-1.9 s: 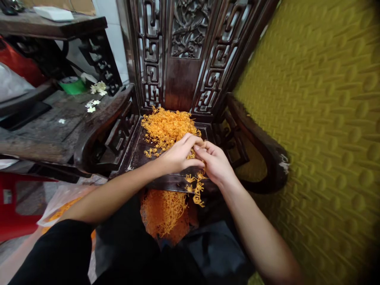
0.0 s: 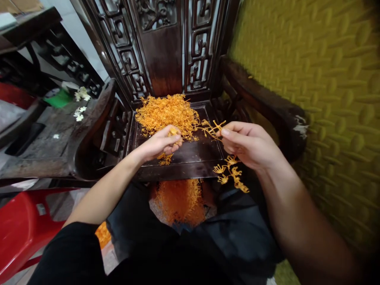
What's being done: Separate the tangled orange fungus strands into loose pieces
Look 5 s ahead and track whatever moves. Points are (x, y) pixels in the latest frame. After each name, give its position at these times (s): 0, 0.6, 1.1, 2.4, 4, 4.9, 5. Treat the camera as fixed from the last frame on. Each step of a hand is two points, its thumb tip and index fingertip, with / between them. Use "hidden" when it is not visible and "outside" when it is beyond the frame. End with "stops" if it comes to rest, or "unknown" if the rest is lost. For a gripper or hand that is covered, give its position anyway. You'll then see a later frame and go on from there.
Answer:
orange branching sprig: (227, 157) (212, 157) (205, 164) (202, 152) (211, 151) (204, 146) (203, 146)
left hand: (183, 139)/(179, 137) (188, 153)/(187, 135) (191, 146)/(192, 143) unknown
right hand: (219, 131)/(220, 136) (205, 130)/(205, 128) (186, 138)/(193, 135) (194, 133)/(204, 132) (198, 139)/(205, 143) (193, 134)/(197, 139) (192, 133)/(195, 138)

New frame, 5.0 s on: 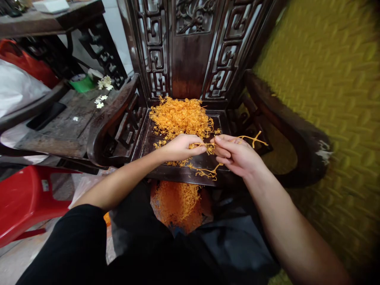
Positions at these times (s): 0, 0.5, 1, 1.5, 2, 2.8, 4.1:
orange branching sprig: (221, 152) (208, 153) (208, 160) (217, 152) (213, 151) (206, 217) hidden
left hand: (206, 148)/(204, 153) (196, 148)/(191, 144) (191, 149)/(190, 146) (181, 147)/(174, 142) (199, 161)/(202, 145) (177, 152)/(180, 149) (166, 151)/(167, 145)
right hand: (213, 138)/(213, 143) (197, 151)/(199, 147) (194, 150)/(197, 155) (212, 145)/(216, 152) (209, 142)/(210, 144) (185, 226)/(182, 215) (176, 152)/(175, 153)

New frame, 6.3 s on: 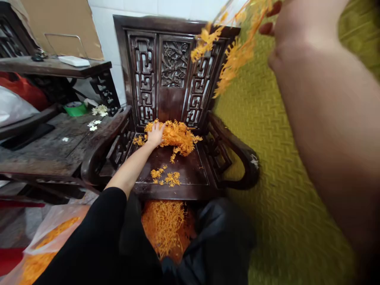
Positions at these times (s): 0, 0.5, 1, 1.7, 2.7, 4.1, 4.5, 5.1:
orange branching sprig: hidden (235, 162) (219, 173) (198, 189) (189, 192) (204, 177) (199, 191) (193, 188)
left hand: (165, 141)/(164, 123) (171, 137)/(169, 131) (172, 129)/(167, 124) (189, 179)/(191, 174) (183, 181)/(176, 181) (176, 171)/(169, 168) (167, 171)/(171, 170) (191, 179)/(190, 179)

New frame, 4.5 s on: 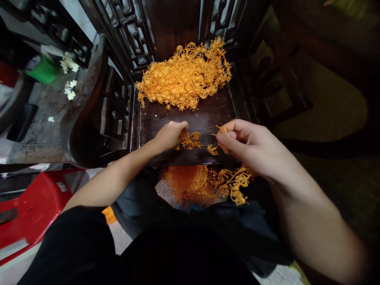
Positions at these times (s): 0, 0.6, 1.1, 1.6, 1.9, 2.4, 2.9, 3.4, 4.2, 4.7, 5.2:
orange branching sprig: (230, 176) (219, 169) (226, 167) (204, 162) (197, 162) (205, 208) (210, 166) (192, 158) (180, 160) (162, 168) (155, 158)
left hand: (180, 136)/(186, 134) (217, 154)/(215, 151) (182, 133)/(184, 134) (196, 147)/(194, 145) (196, 151)/(194, 149) (174, 130)/(177, 128) (207, 151)/(207, 148) (206, 140)/(196, 154) (189, 134)/(195, 130) (161, 135)/(167, 128) (145, 138)/(149, 127)
right hand: (213, 135)/(221, 141) (210, 144)/(221, 145) (232, 128)/(241, 126) (201, 150)/(203, 137) (199, 148)/(199, 146) (195, 185)/(198, 185) (214, 146)/(210, 137) (196, 153)/(198, 144) (185, 147)/(182, 142) (209, 123)/(205, 118) (186, 117)/(175, 122)

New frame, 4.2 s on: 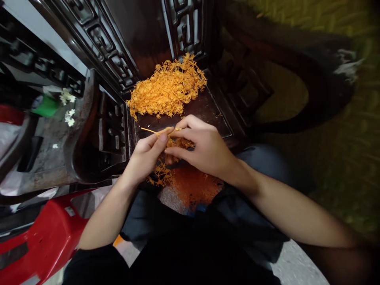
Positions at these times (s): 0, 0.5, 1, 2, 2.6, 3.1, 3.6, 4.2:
orange branching sprig: (167, 158) (153, 168) (146, 161) (151, 143) (142, 136) (136, 133) (121, 127) (113, 122)
left hand: (169, 134)/(177, 131) (146, 140)/(152, 134) (134, 144)/(138, 135) (145, 129)/(147, 117) (134, 115)/(126, 103) (154, 124)/(131, 97) (145, 123)/(118, 94) (126, 116)/(98, 95)
right hand: (168, 146)/(166, 143) (191, 124)/(187, 120) (168, 122)/(162, 129) (144, 150)/(146, 136) (181, 121)/(178, 117) (170, 127)/(176, 133) unknown

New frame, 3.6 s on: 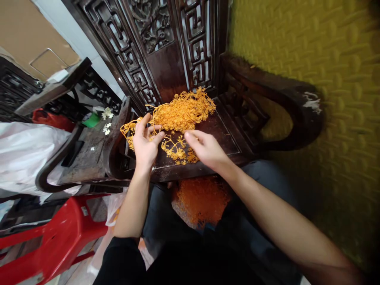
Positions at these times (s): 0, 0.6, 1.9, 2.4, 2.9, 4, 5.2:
orange branching sprig: (151, 135) (145, 132) (147, 128) (134, 126) (153, 123) (141, 125) (171, 156)
left hand: (168, 133)/(152, 114) (154, 128)/(139, 114) (159, 122)/(142, 110) (148, 119)/(139, 110) (170, 122)/(160, 111) (141, 117)/(148, 119) (165, 140)/(161, 143)

